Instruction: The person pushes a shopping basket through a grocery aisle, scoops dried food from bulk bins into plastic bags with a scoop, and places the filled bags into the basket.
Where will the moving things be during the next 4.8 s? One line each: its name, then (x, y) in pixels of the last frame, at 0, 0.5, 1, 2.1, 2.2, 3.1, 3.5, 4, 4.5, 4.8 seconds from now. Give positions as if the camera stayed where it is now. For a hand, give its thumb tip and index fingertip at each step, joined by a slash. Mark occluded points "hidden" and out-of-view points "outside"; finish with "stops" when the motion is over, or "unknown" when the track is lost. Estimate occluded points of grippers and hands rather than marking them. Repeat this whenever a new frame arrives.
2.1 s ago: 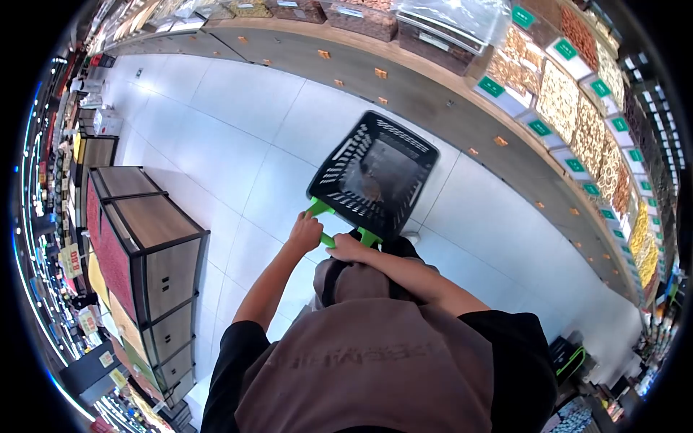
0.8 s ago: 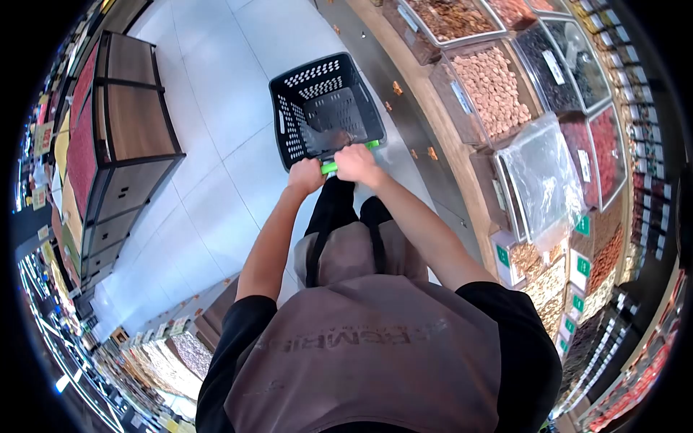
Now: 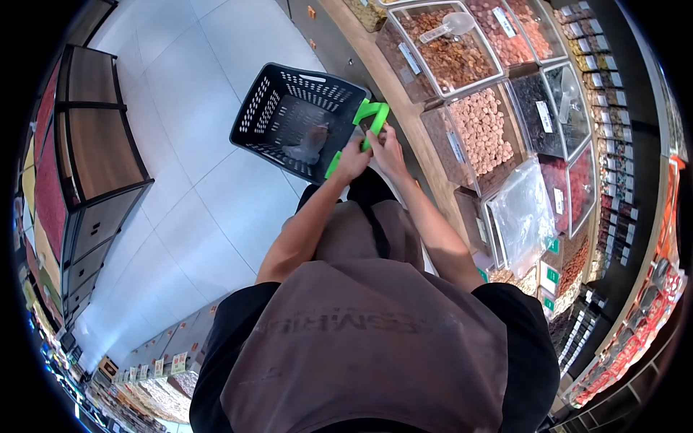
black shopping basket with green handle: (303, 121) (320, 130) (323, 120) stops
clear plastic food bag: (310, 144) (310, 144) (310, 144) (330, 143) (331, 143) (461, 238) (498, 249) (482, 157) (474, 136) (483, 134)
left hand: (375, 146)/(370, 142) (418, 131)/(408, 118) (355, 153)/(351, 150) (313, 147)/(309, 148) (307, 149)/(303, 139) (495, 228)/(498, 217) (526, 233)/(538, 216) (487, 140)/(489, 156) (489, 126)/(478, 125) (482, 130)/(491, 112)
right hand: (369, 136)/(381, 125) (394, 97)/(401, 90) (347, 144)/(348, 138) (353, 137)/(353, 141) (360, 144)/(359, 149) (507, 242)/(519, 211) (521, 237)/(518, 232) (511, 160)/(501, 157) (499, 154)/(483, 150) (502, 155)/(511, 153)

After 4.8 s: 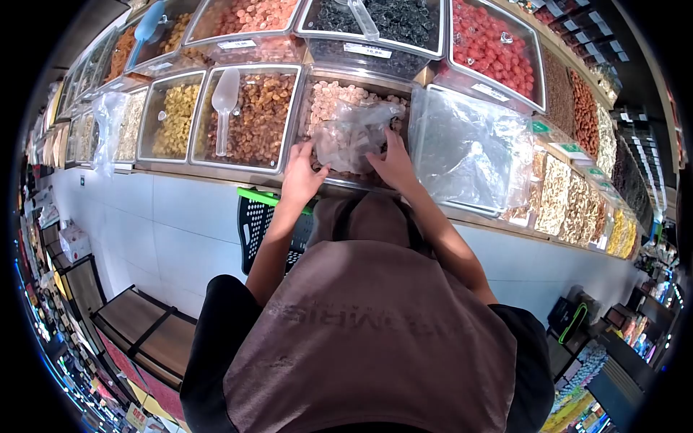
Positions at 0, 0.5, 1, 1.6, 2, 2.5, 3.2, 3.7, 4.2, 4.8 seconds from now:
clear plastic food bag: (351, 136) (346, 119) (323, 69) (315, 101) (513, 84) (494, 113) (471, 147) (473, 152) (529, 79) (486, 30)
stack of clear plastic bags: (472, 149) (472, 149) (472, 149) (472, 149) (472, 149) (472, 149) (475, 161) (477, 162) (534, 90) (486, 36)
left hand: (324, 165)/(312, 139) (276, 113)/(271, 115) (185, 92)/(175, 87) (405, 212)/(434, 189) (431, 116)/(452, 73) (468, 123)/(456, 113) (429, 157)/(410, 154) (449, 162)/(427, 150) (534, 75)/(501, 35) (444, 117)/(441, 113)
right hand: (372, 151)/(385, 130) (417, 96)/(418, 96) (476, 55)/(474, 44) (401, 131)/(390, 123) (570, 117)/(562, 115) (539, 175)/(532, 167) (523, 167)/(518, 170) (521, 175)/(515, 172) (592, 119)/(584, 113) (559, 72)/(570, 72)

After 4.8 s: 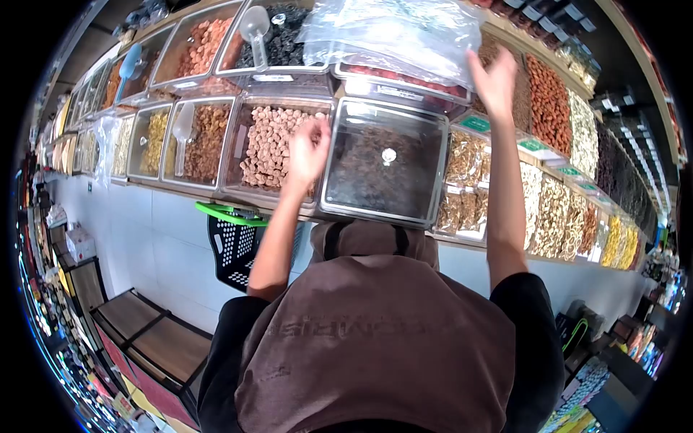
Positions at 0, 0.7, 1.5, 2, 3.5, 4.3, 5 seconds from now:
black shopping basket with green handle: (238, 246) (238, 246) (238, 246) (238, 246) (246, 250) (266, 257) (258, 249)
clear bin lid with knob: (386, 161) (376, 161) (258, 146) (267, 146) (265, 153) stops
left hand: (326, 129)/(325, 126) (323, 158)/(319, 166) (249, 152)/(238, 138) (268, 142)/(266, 136) (232, 210)/(237, 213) (297, 283)/(297, 290) (284, 295)/(279, 296)
right hand: (473, 50)/(494, 48) (430, 170)/(427, 174) (293, 154)/(292, 150) (301, 161)/(300, 156) (289, 177)/(289, 152) (307, 240)/(303, 219) (411, 64)/(412, 60)

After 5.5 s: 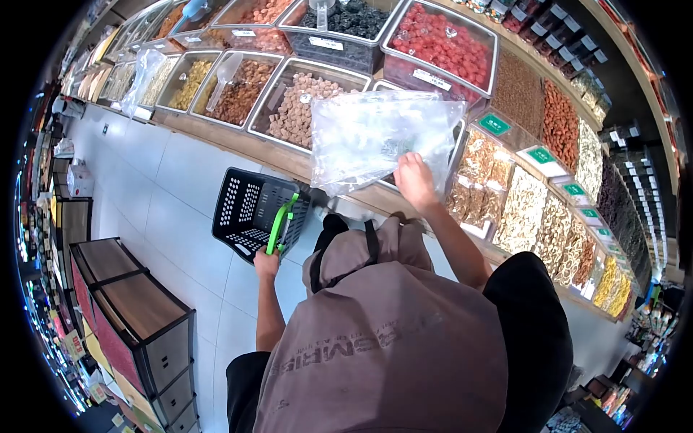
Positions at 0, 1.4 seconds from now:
clear plastic food bag: (384, 136) (376, 122)
stack of clear plastic bags: (381, 143) (375, 129)
left hand: (276, 250)/(269, 249) (290, 227)/(279, 223)
right hand: (398, 170)/(401, 165) (379, 166)/(382, 161)

